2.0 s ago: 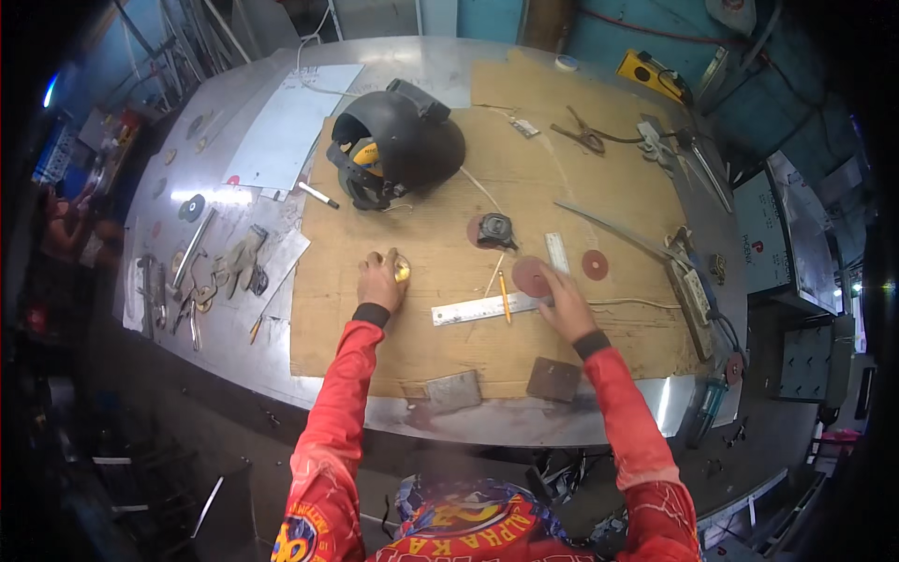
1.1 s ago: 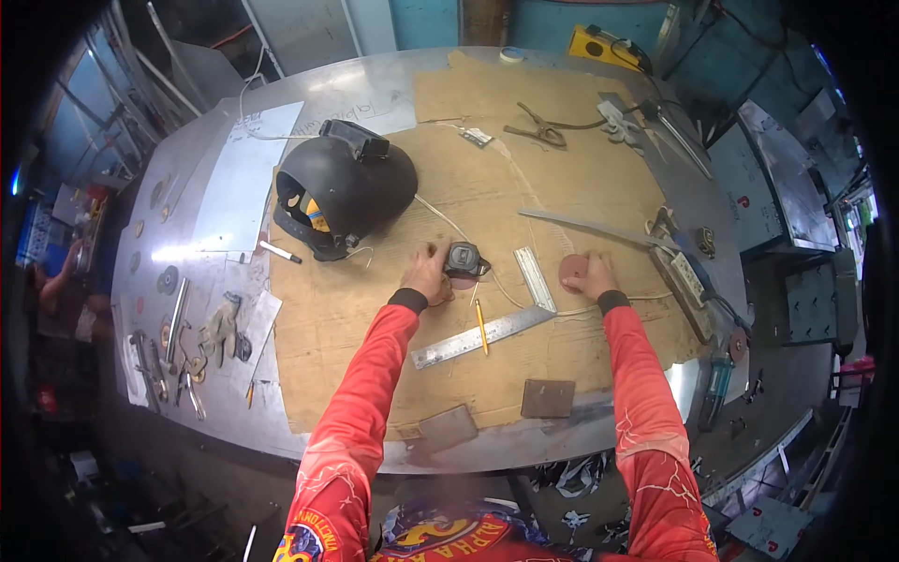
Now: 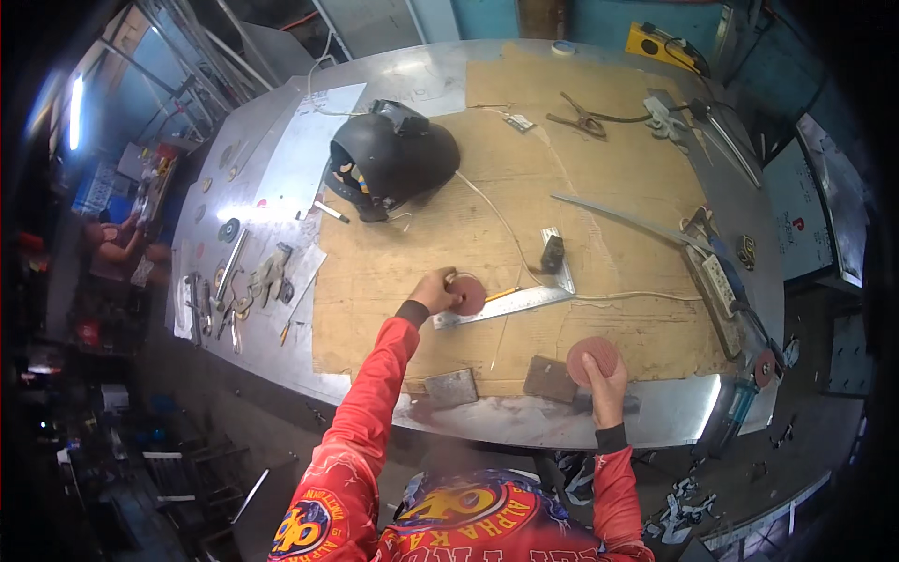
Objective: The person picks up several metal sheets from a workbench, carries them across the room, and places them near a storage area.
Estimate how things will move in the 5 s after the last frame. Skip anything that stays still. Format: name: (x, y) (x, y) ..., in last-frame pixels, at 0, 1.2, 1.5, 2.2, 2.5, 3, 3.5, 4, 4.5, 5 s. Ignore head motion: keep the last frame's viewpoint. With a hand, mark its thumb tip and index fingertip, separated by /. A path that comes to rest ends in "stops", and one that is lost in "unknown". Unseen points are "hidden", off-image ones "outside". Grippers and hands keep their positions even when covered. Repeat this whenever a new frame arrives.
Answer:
stack of red sanding discs: (591, 361) (464, 380) (393, 403) (335, 422) (306, 376) (266, 335) (235, 324) (215, 291) (214, 254) (214, 256)
yellow disc with brown rim: hidden (224, 275) (224, 275) (224, 275) (224, 275) (224, 275) (225, 276) (217, 301) (218, 262) (217, 265)
left hand: (464, 300)/(456, 264) (491, 402)/(488, 388) (388, 388)/(363, 365) (273, 339)/(273, 339) (265, 306)/(270, 311) (251, 318)/(257, 316) (230, 275)/(230, 267) (220, 293)/(230, 287) (220, 260)/(219, 242) (220, 259)/(220, 245)
right hand: (588, 355)/(595, 344) (488, 356)/(473, 354) (419, 382)/(417, 363) (344, 422)/(349, 406) (315, 377)/(322, 365) (272, 334)/(285, 325) (238, 324)/(255, 314) (222, 290)/(238, 279) (278, 312)/(290, 302) (285, 313)/(291, 307)

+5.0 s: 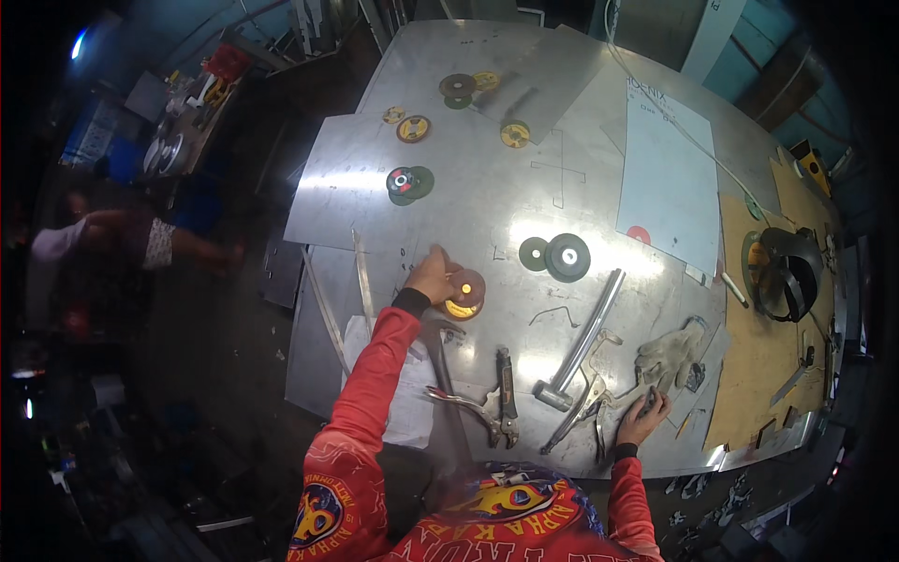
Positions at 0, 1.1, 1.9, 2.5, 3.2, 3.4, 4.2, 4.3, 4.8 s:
stack of red sanding discs: (462, 291) hidden (399, 219) stops
bunch of green grinding discs: (409, 184) hidden (402, 147) (389, 123) (401, 193) (406, 191) hidden hidden hidden
yellow and black grinding disc: (413, 128) (413, 128) (413, 128) (397, 126) (409, 195) hidden hidden hidden hidden
small yellow grinding disc: (515, 135) (515, 135) (515, 135) (515, 135) (515, 135) (515, 135) (450, 91) (443, 99) (406, 196)
dark brown grinding disc: (457, 86) (457, 86) (457, 86) (457, 86) (457, 86) (457, 86) (458, 88) (449, 93) (419, 170)
left hand: (462, 294)/(442, 259) (428, 212)/(412, 176) (413, 148)/(403, 145) (394, 126)/(377, 123) (402, 188)/(389, 170) (498, 153)/(482, 117) (470, 99)/(437, 79) (460, 110)/(430, 89) (451, 122)/(441, 103)
right hand: (645, 397)/(655, 389) (640, 402)/(649, 392) (643, 406)/(652, 397) (643, 414)/(653, 405) (643, 410)/(653, 400) (643, 413)/(655, 402) (638, 420)/(649, 412) (639, 418)/(650, 410) (641, 412)/(652, 402)

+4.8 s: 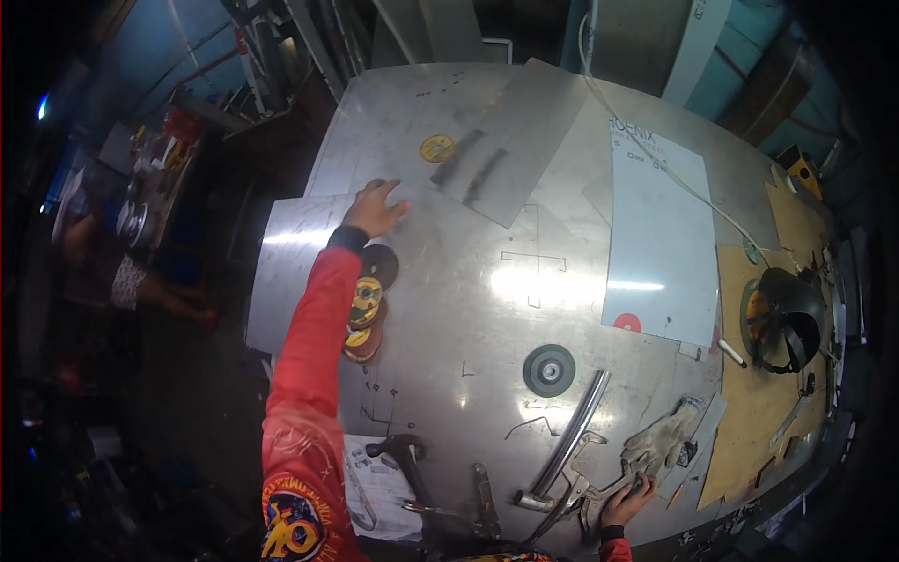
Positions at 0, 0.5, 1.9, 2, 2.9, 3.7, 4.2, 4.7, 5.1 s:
worn yellow grinding disc: (437, 148) (406, 158) (376, 269) stops
large steel sheet with printed film: (663, 232) (663, 232) (676, 306) (649, 351) (513, 401) (543, 427) stops
long narrow metal sheet: (699, 445) (699, 445) (699, 445) (699, 445) (687, 426) (622, 500) (546, 498) (569, 445) (573, 460)
small rectangular metal sheet: hidden hidden hidden hidden (700, 316) (700, 316) (690, 303) (658, 350) (550, 432)
left hand: (406, 205)/(395, 179) (411, 164)/(393, 148) (632, 364)/(626, 350) (585, 425)/(580, 409) (431, 492)/(413, 481) (596, 464)/(607, 453) (514, 468)/(519, 459) (539, 413)/(536, 402) (541, 440)/(534, 419)
right hand: (631, 486)/(642, 475) (625, 494)/(636, 482) (613, 475)/(624, 466) (610, 474)/(621, 465) (662, 424)/(706, 412) (686, 438)/(683, 435) (671, 300)/(717, 290) (667, 338)/(666, 322) (630, 250)/(662, 218)

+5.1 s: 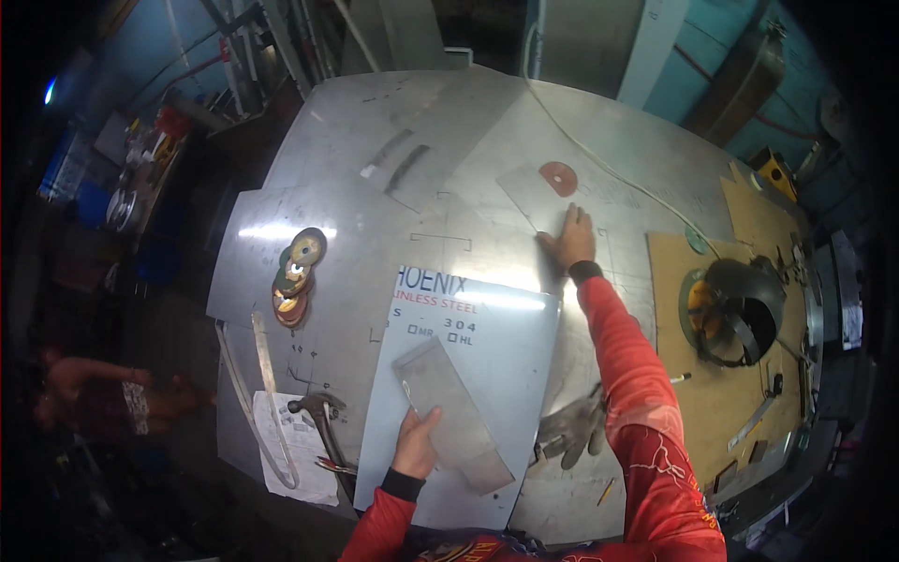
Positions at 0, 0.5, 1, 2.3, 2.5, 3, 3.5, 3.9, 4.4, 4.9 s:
large steel sheet with printed film: (461, 393) (461, 393) (461, 393) (461, 393) (444, 409) (442, 342) (517, 360) (601, 512) outside (662, 557)
long narrow metal sheet: (461, 429) (462, 442) (501, 489) (596, 515) (593, 526) outside outside outside outside outside
small rectangular metal sheet: (442, 400) (448, 412) (495, 464) (607, 500) (603, 514) outside outside outside outside outside
small rectangular metal sheet: (535, 200) (551, 236) (499, 446) (612, 494) (612, 505) outside outside outside outside outside
left hand: (437, 409)/(436, 390) (429, 408)/(441, 397) (484, 455)/(485, 436) (382, 514)/(390, 500) (398, 508)/(405, 499) (383, 438)/(381, 413) (345, 450)/(383, 415) outside outside (668, 560)/(670, 556)
right hand: (543, 234)/(576, 202) (554, 263)/(556, 256) (573, 449)/(584, 434) (611, 496)/(609, 481) (611, 506)/(610, 490) outside/(591, 549) outside outside outside outside

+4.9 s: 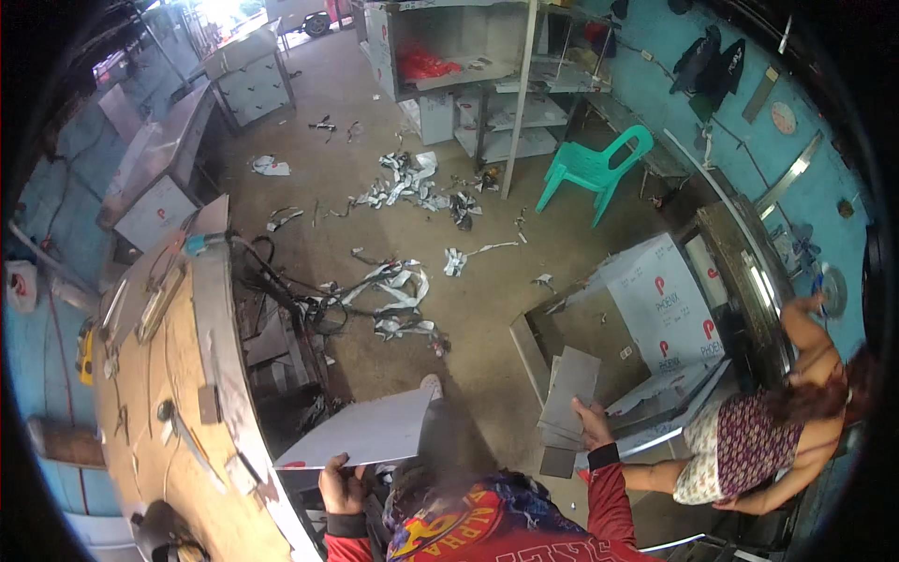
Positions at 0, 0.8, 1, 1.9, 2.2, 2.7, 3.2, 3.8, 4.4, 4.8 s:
large steel sheet with printed film: (365, 431) (418, 181) (436, 162) (476, 156) (501, 144) (494, 141) (494, 141) (494, 141) hidden hidden
long narrow metal sheet: (566, 414) (582, 272) (594, 245) (617, 195) (625, 181) (706, 166) hidden hidden hidden hidden
small rectangular metal sheet: (567, 398) (585, 261) (597, 234) (625, 195) (633, 182) (706, 164) hidden hidden hidden hidden
small rectangular metal sheet: (572, 388) (588, 254) (600, 228) (628, 195) (636, 182) (706, 161) hidden hidden hidden hidden
left hand: (343, 458)/(341, 451) (398, 180)/(395, 178) (415, 159)/(415, 157) (470, 161)/(471, 161) (475, 147)/(474, 144) (466, 163)/(455, 160) (502, 207)/(492, 205) (540, 276)/(543, 285) (534, 333)/(540, 346) (534, 351)/(533, 346)
right hand: (573, 400)/(576, 392) (589, 259)/(592, 266) (601, 232)/(605, 238) (629, 186)/(629, 201) (631, 175)/(631, 188) (711, 160)/(711, 171) (645, 129)/(640, 128) (494, 129)/(493, 132) (359, 225)/(357, 236) (281, 339)/(279, 346)

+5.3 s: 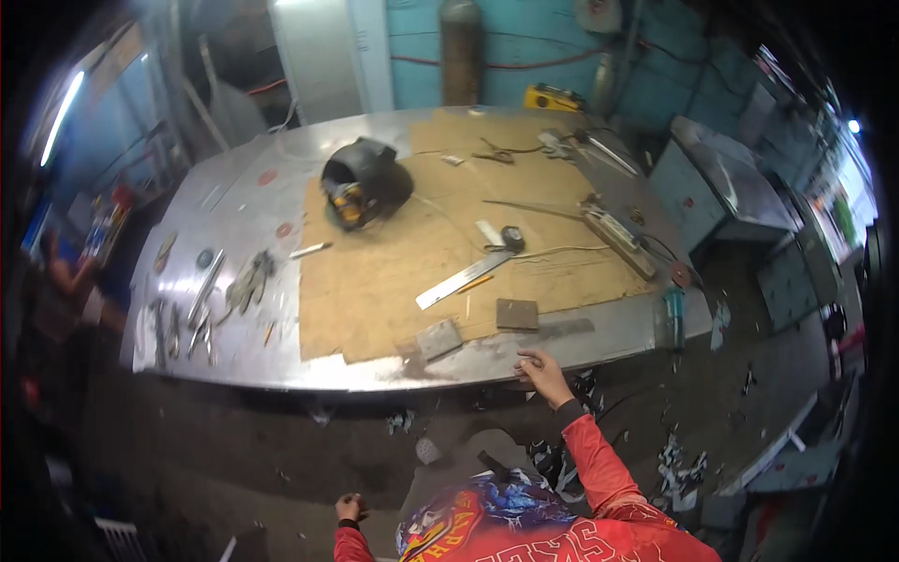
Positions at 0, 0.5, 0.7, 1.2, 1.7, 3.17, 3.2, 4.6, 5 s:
silver metal block: (438, 339) (438, 339) (438, 339) (438, 339) (444, 343) (162, 435) (159, 428) (153, 347) (153, 351)
rusty brown metal block: (517, 315) (517, 315) (517, 315) (514, 310) (515, 320) (189, 280) (188, 282) (181, 290) hidden
gray work glove: (250, 282) (250, 282) (250, 282) (250, 282) (250, 282) (250, 282) (250, 282) (249, 278) (160, 285)
left hand: (357, 494)/(354, 494) (338, 408)/(340, 406) (336, 419)/(338, 418) (416, 365)/(407, 348) (451, 365)/(432, 338) (163, 434)/(166, 439) (159, 425)/(161, 430) (159, 358)/(156, 344) (161, 378)/(158, 369)
right hand: (525, 362)/(518, 354) (564, 317)/(567, 306) (562, 309)/(565, 296) (496, 331)/(486, 301) (521, 339)/(524, 305) (196, 289)/(209, 270) (194, 287)/(208, 269) (247, 309)/(251, 297) (169, 300)/(171, 288)

